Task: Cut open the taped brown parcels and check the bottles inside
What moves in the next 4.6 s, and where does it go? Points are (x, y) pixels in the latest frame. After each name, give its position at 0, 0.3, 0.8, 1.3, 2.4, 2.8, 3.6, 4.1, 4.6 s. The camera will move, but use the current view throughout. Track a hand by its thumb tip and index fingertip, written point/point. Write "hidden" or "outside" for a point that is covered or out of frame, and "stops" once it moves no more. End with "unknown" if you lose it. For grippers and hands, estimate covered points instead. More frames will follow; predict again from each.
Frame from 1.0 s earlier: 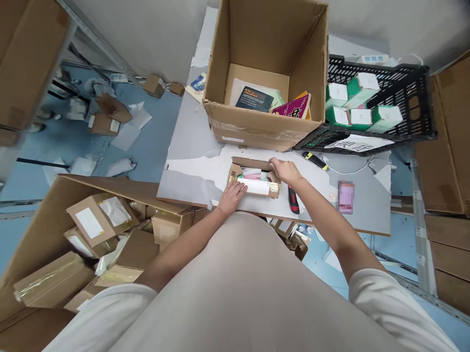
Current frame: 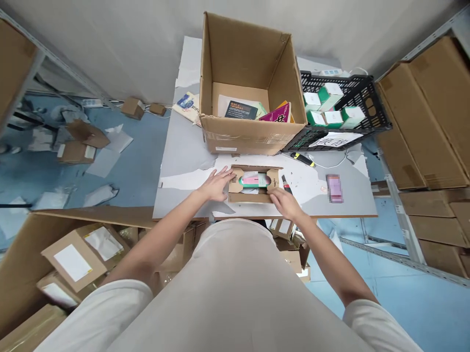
taped brown parcel with white labels: (253, 184) (255, 182) (255, 185) (256, 186) (256, 186) (257, 186) (234, 166) (233, 161) (233, 161)
green and white product box: (254, 180) (254, 180) (254, 180) (254, 181) (263, 184) (269, 182) (277, 195) (263, 200) (265, 195)
left hand: (229, 192)/(237, 176) (251, 189)/(249, 187) (241, 199)/(230, 171) (241, 197)/(230, 171) (245, 199)/(240, 177) (244, 204)/(239, 193) (222, 178)/(224, 170) (258, 211)/(256, 195) (264, 202)/(258, 182)
right hand: (270, 198)/(264, 194) (265, 186)/(262, 189) (277, 190)/(274, 181) (241, 190)/(233, 179) (267, 193)/(263, 185) (269, 191)/(271, 185) (284, 206)/(290, 201) (265, 208)/(268, 201) (270, 196)/(269, 187)

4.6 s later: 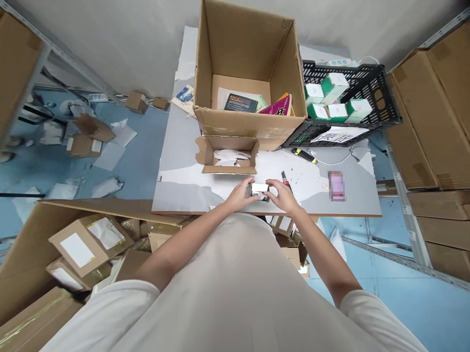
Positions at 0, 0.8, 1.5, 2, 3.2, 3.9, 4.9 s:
light blue bottle: hidden (261, 192) (263, 188) (270, 166) (267, 163) (263, 161) (283, 174)
left hand: (259, 199)/(254, 177) (257, 205)/(257, 181) (257, 200)/(258, 183) (263, 208)/(249, 173) (246, 188)/(256, 180) (234, 180)/(250, 180) (255, 207)/(250, 177)
right hand: (265, 192)/(265, 183) (272, 186)/(272, 184) (263, 193)/(268, 184) (289, 140)/(289, 138) (288, 133)/(285, 129) (297, 138)/(285, 127) (302, 174)/(311, 159)

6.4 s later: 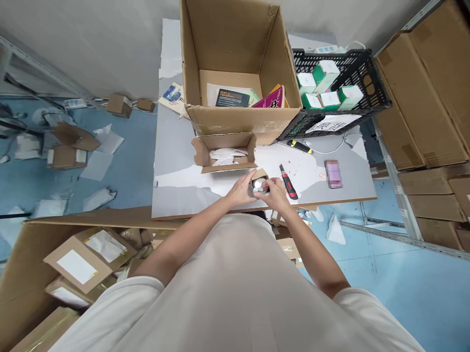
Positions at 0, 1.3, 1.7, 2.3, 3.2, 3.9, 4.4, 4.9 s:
taped brown parcel with white labels: (226, 154) (231, 147) (232, 150) (229, 151) (225, 153) (247, 180) (312, 200) (377, 271)
green and white product box: (258, 185) (298, 167) (417, 76) (360, 102) stops
left hand: (258, 199)/(257, 170) (242, 181)/(236, 167) (235, 171)/(236, 170) unknown
right hand: (258, 191)/(264, 189) (308, 174)/(313, 164) (425, 75)/(446, 67) (357, 104)/(362, 104) (247, 175)/(250, 162) (257, 210)/(269, 189) (300, 230)/(313, 226) (345, 293)/(363, 300)

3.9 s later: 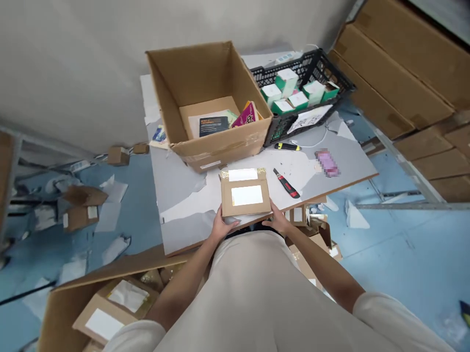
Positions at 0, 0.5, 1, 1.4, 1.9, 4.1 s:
taped brown parcel with white labels: (245, 193) (301, 195) (379, 244) (370, 259) (363, 266) hidden
left hand: (238, 220)/(224, 202) (277, 214)/(264, 193) unknown
right hand: (262, 219)/(269, 195) (308, 227)/(320, 219) (373, 280)/(395, 282) (388, 293)/(387, 290) (377, 287)/(372, 283) (148, 322)/(162, 311)

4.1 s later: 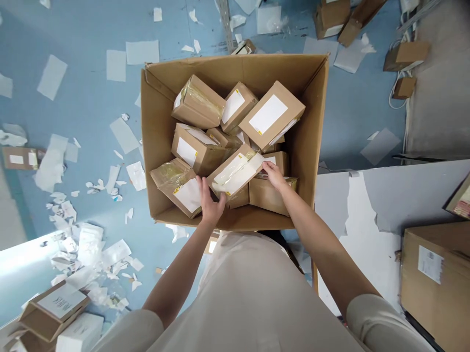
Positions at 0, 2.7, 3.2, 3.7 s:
narrow taped brown parcel: (235, 173) (391, 212) stops
brown parcel with white labels: (271, 116) (271, 116) (271, 116) (265, 132)
right hand: (263, 161)/(259, 165) (438, 235)/(447, 225) (303, 158)/(305, 137) (286, 135)/(294, 119)

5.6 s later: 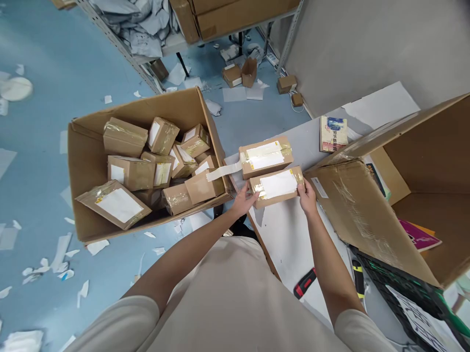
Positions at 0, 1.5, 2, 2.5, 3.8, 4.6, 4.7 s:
brown parcel with taped ends: (114, 204) (116, 177) (185, 170) (327, 264) (308, 243) (301, 240) (299, 239)
left hand: (258, 194)/(249, 181) (117, 207)/(112, 206) (151, 190)/(153, 179) (302, 252)/(307, 234) (285, 232)/(286, 225) (277, 228)/(284, 219) unknown
right hand: (296, 185)/(298, 177) (118, 173)/(119, 158) (221, 201)/(237, 180) (342, 309)/(351, 298) (307, 275)/(309, 268) (301, 279)/(312, 270) (295, 276)/(310, 267)

